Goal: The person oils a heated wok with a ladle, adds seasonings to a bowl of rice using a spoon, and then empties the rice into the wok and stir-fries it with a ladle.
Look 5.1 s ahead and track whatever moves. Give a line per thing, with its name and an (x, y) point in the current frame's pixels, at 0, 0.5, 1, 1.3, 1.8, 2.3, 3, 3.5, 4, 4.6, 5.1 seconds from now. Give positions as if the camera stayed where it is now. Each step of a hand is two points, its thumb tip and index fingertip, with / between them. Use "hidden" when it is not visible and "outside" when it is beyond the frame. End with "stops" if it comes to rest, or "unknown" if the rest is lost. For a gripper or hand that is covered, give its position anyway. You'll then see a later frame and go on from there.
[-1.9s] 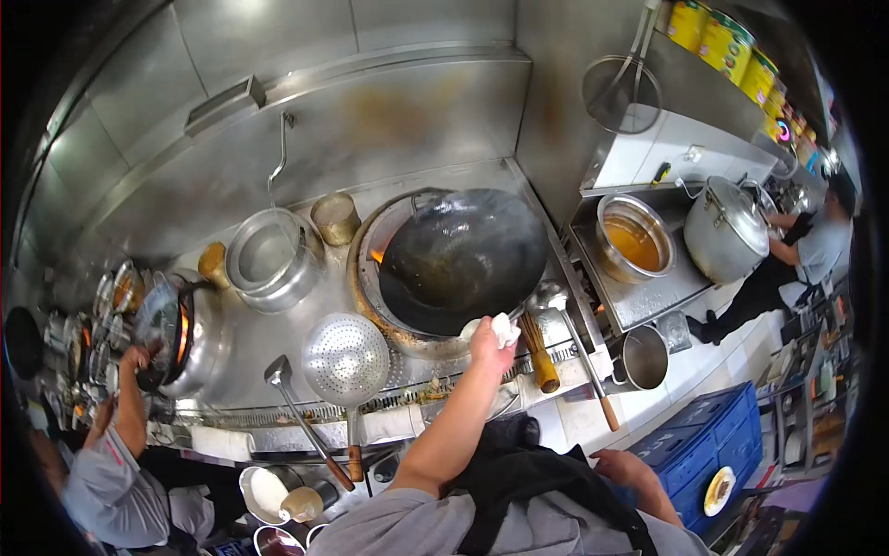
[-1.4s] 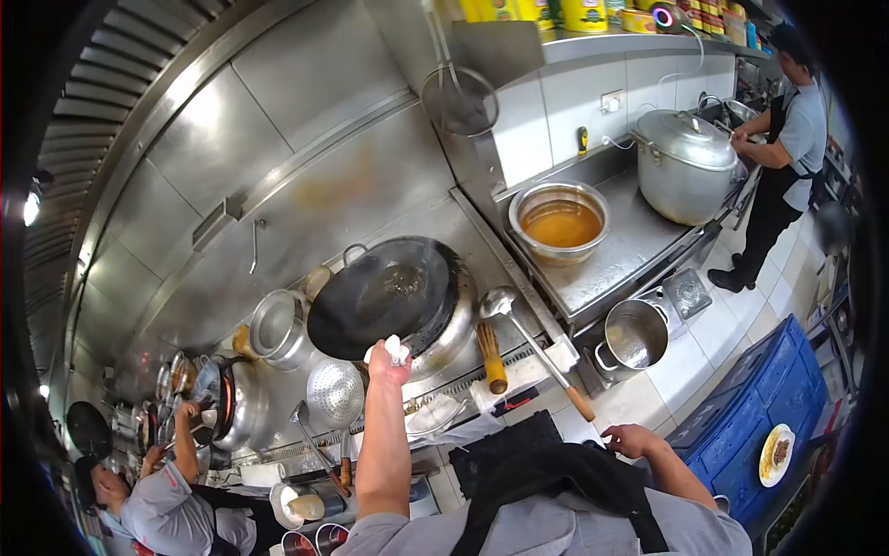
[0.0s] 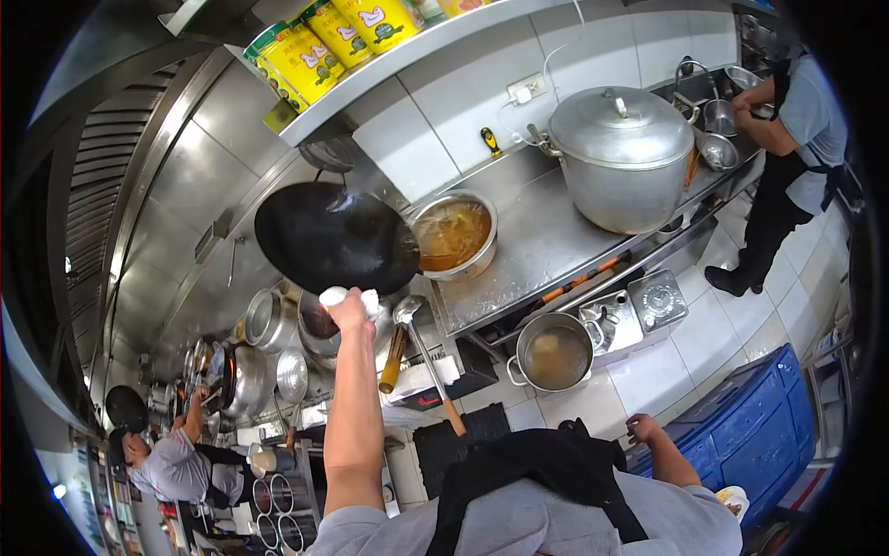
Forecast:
black wok: (336, 239) (335, 239) (349, 312) (318, 323) (315, 310) stops
white folded cloth: (350, 300) (354, 303) (339, 368) (316, 378) (305, 387) (313, 409) stops
steel ladle with wooden handle: (428, 357) (428, 357) (428, 357) (428, 357) (428, 357) (430, 344) (297, 391) (290, 519) outside outside outside
left hand: (356, 288)/(351, 286) (352, 294)/(344, 296) (323, 360)/(330, 358) (304, 369)/(307, 369) (292, 380)/(299, 378) (317, 414)/(300, 407) (380, 549)/(383, 554) outside outside outside outside
right hand: (626, 429)/(623, 426) (595, 419)/(594, 419) (539, 421)/(539, 416) (489, 454)/(494, 444) (454, 427)/(467, 413) (453, 396)/(455, 390) (333, 403)/(330, 399) (319, 518)/(315, 516) outside outside outside

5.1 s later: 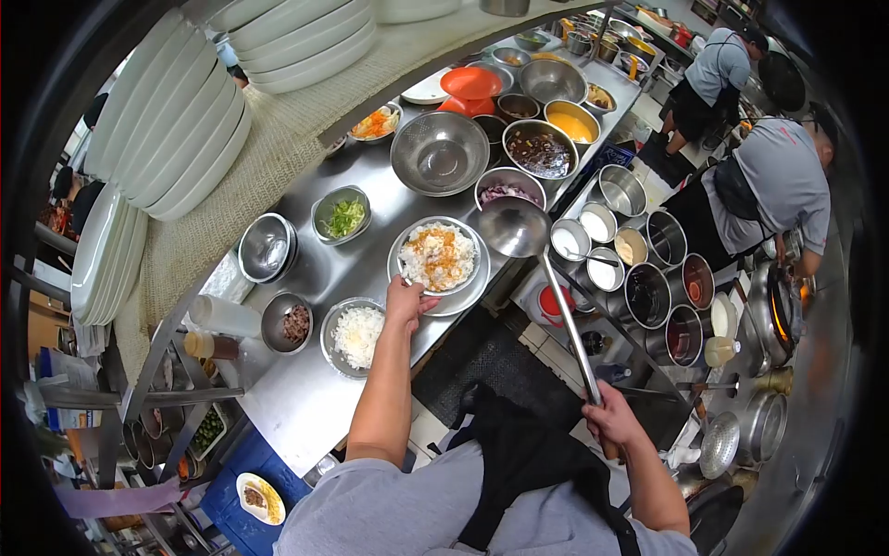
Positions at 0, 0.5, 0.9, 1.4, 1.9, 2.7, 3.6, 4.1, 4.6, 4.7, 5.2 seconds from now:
steel ladle with wooden handle: (564, 313) (556, 302) (633, 372) (692, 514) outside outside (694, 552) outside outside outside (698, 542)
small steel rice bowl: (438, 259) (461, 265) (585, 311) (713, 444) (732, 518) (722, 533) (758, 493) (758, 477) (755, 486) (756, 481) (762, 485)
seasoned white rice: (438, 257) (460, 263) (576, 309) (702, 435) (725, 513) (725, 552) (710, 530) (716, 532) (725, 531) (722, 530) (714, 532)
left hand: (422, 286)/(417, 277) (432, 292)/(430, 274) (560, 326)/(563, 311) (711, 447)/(714, 441) (729, 525)/(733, 518) (725, 517)/(723, 523) (760, 480)/(763, 477) (760, 464)/(762, 463) (756, 472)/(758, 470) (758, 467)/(760, 468) (764, 471)/(766, 468)
right hand: (585, 410)/(586, 398) (600, 406)/(604, 351) (631, 494)/(650, 449) outside outside outside outside outside outside outside (666, 555)/(676, 555)

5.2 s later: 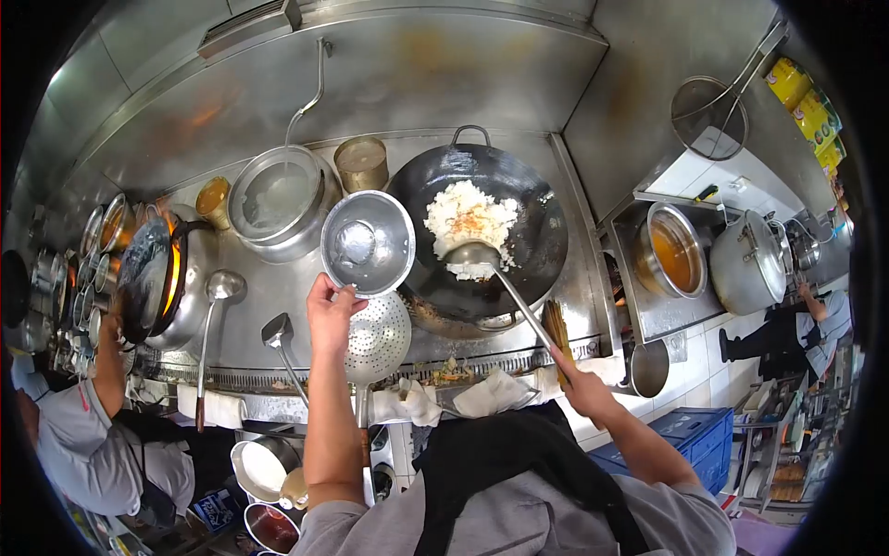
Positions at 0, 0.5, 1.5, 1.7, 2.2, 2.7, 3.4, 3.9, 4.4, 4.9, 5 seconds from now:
white folded cloth: (408, 403) (408, 403) (408, 403) (408, 403) (408, 403) hidden hidden (407, 396) (375, 393) (479, 349) (480, 340)
steel ladle with wooden handle: (521, 306) (541, 249) (580, 271) (598, 288) hidden hidden (588, 340) (598, 252) (544, 277) (532, 289) (546, 289)
small steel rice bowl: (368, 243) (402, 220) (391, 518) outside outside outside hidden hidden hidden hidden hidden
seasoned white rice: (471, 225) (471, 233) (473, 245) (473, 245) (473, 245) (473, 245) (473, 245) (499, 240) (479, 234) stops
left hand: (351, 283)/(344, 290) (384, 253)/(382, 246) (432, 555)/outside outside outside outside (478, 492)/(467, 479) (429, 403)/(400, 399) (378, 399)/(384, 383) (468, 334)/(485, 336) (470, 325)/(490, 327)
right hand: (571, 388)/(560, 347) (591, 341)/(584, 294) (608, 300)/(593, 269) (609, 331)/(596, 305) (503, 449)/(469, 447) (500, 458)/(473, 454) (591, 339)/(593, 309) (633, 319)/(624, 280) (588, 333)/(574, 297) (579, 351)/(568, 311) (592, 367)/(585, 324)

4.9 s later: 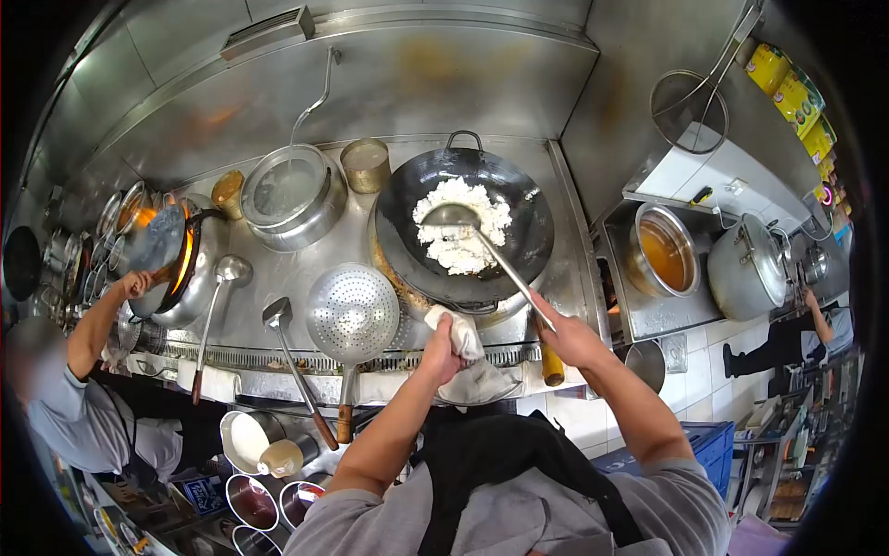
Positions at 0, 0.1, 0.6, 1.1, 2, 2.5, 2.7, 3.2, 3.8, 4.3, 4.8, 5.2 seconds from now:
black wok: (464, 227) (464, 227) (465, 225) (463, 241) (468, 235) (466, 238) (462, 258) (464, 220) (465, 246) (466, 225) (465, 225) (468, 278)
white folded cloth: (458, 331) (460, 322) (467, 313) (460, 336) (472, 320) (470, 322) (457, 380) (472, 357) (457, 325) (459, 313) (463, 311) (449, 378)
steel ladle with wooden handle: (506, 268) (518, 268) (521, 223) (536, 271) (558, 307) (547, 306) (549, 271) (612, 245) (543, 279) (541, 232) (516, 294) (557, 307)
seasoned white rice: (461, 225) (461, 227) (463, 224) (478, 244) (463, 249) (453, 261) (462, 224) (454, 196) (462, 253) (460, 235) (466, 242) (472, 273)
left hand: (447, 313)/(465, 318) (449, 304)/(469, 309) (468, 292)/(473, 301) (465, 324)/(467, 323) (476, 315)/(481, 316) (473, 307)/(476, 310) (468, 367)/(463, 350) (485, 352)/(470, 329) (461, 312)/(465, 316) (458, 293)/(466, 303) (467, 298)/(469, 301) (460, 363)/(466, 358)
right hand: (552, 331)/(540, 290) (565, 347)/(556, 304) (529, 264)/(532, 227) (585, 328)/(565, 293) (609, 369)/(591, 332) (606, 359)/(584, 326) (600, 335)/(579, 299) (614, 321)/(630, 271) (557, 338)/(551, 297) (566, 264)/(557, 238) (566, 348)/(545, 309) (613, 377)/(594, 336)

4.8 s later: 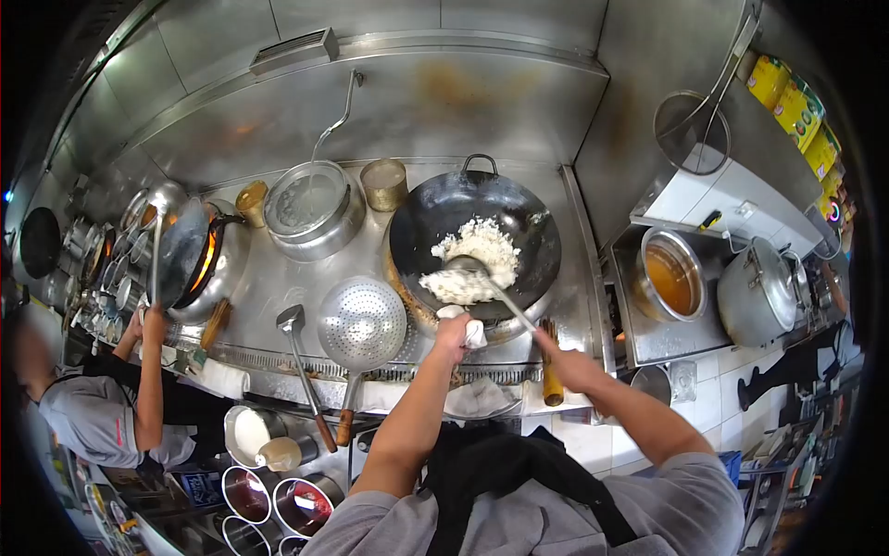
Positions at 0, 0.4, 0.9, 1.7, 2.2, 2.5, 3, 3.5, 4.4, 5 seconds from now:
black wok: (475, 246) (481, 296) (481, 280) (470, 255) (469, 243) (464, 278) (457, 286) (455, 283) (473, 238) (469, 240)
white folded cloth: (465, 327) (447, 388) (443, 350) (454, 331) (456, 323) (457, 362) (436, 373) (438, 367) (456, 323) (456, 325)
steel ladle with wooden handle: (515, 311) (552, 324) (561, 297) (531, 282) (480, 223) (568, 142) (555, 192) (537, 174) (496, 166) (498, 195)
seasoned white rice: (474, 261) (486, 291) (487, 268) (467, 263) (458, 248) (461, 295) (437, 287) (443, 265) (472, 219) (474, 221)
left hand: (470, 314)/(472, 318) (457, 374)/(463, 371) (443, 336)/(448, 335) (461, 321)/(463, 323) (463, 312)/(464, 313) (465, 353)/(463, 348) (449, 368)/(449, 363) (446, 361)/(448, 356) (463, 311)/(461, 310) (463, 316)/(461, 315)
right hand: (562, 366)/(542, 327) (604, 395)/(587, 354) (603, 368)/(593, 322) (551, 334)/(546, 295) (497, 204)/(495, 212) (652, 26)/(638, 50) (587, 81)/(582, 100) (563, 30)/(567, 59) (462, 104)/(479, 112) (482, 167)/(493, 179)

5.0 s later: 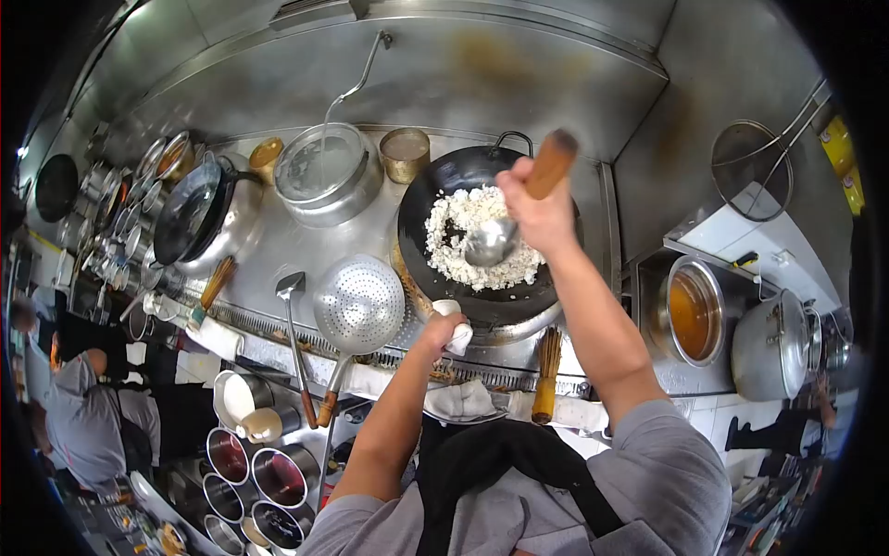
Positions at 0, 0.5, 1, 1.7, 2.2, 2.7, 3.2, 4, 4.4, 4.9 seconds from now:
black wok: (483, 236) (481, 233) (490, 235) (488, 234) (487, 235) (481, 239) (479, 247) (477, 276) (470, 292) (468, 293)
white folded cloth: (454, 327) (457, 325) (453, 327) (453, 326) (455, 327) (455, 328) (457, 325) (459, 349) (445, 384) (444, 376)
steel ladle with wooden handle: (514, 211) (512, 241) (571, 203) (531, 165) (538, 202) (502, 190) (492, 242) (552, 273) (579, 216) (595, 224)
seasoned white rice: (479, 239) (451, 232) (474, 227) (489, 235) (477, 249) (457, 267) (463, 280) (458, 309) (458, 295) (447, 316)
left hand: (462, 319)/(461, 316) (465, 317)/(465, 322) (464, 314)/(464, 322) (464, 312)/(462, 315) (465, 314)/(465, 316) (464, 315)/(464, 317) (465, 322)/(467, 319) (462, 341)/(465, 341) (452, 378)/(455, 374) (453, 372)/(455, 370)
right hand: (501, 173)/(512, 191) (524, 192)/(533, 209) (601, 132)/(601, 148) (507, 101)/(524, 117) (553, 143)/(561, 156) (491, 120)/(505, 142) (504, 188)/(512, 198) (617, 133)/(616, 167) (636, 24)/(647, 64) (635, 51)/(641, 94)

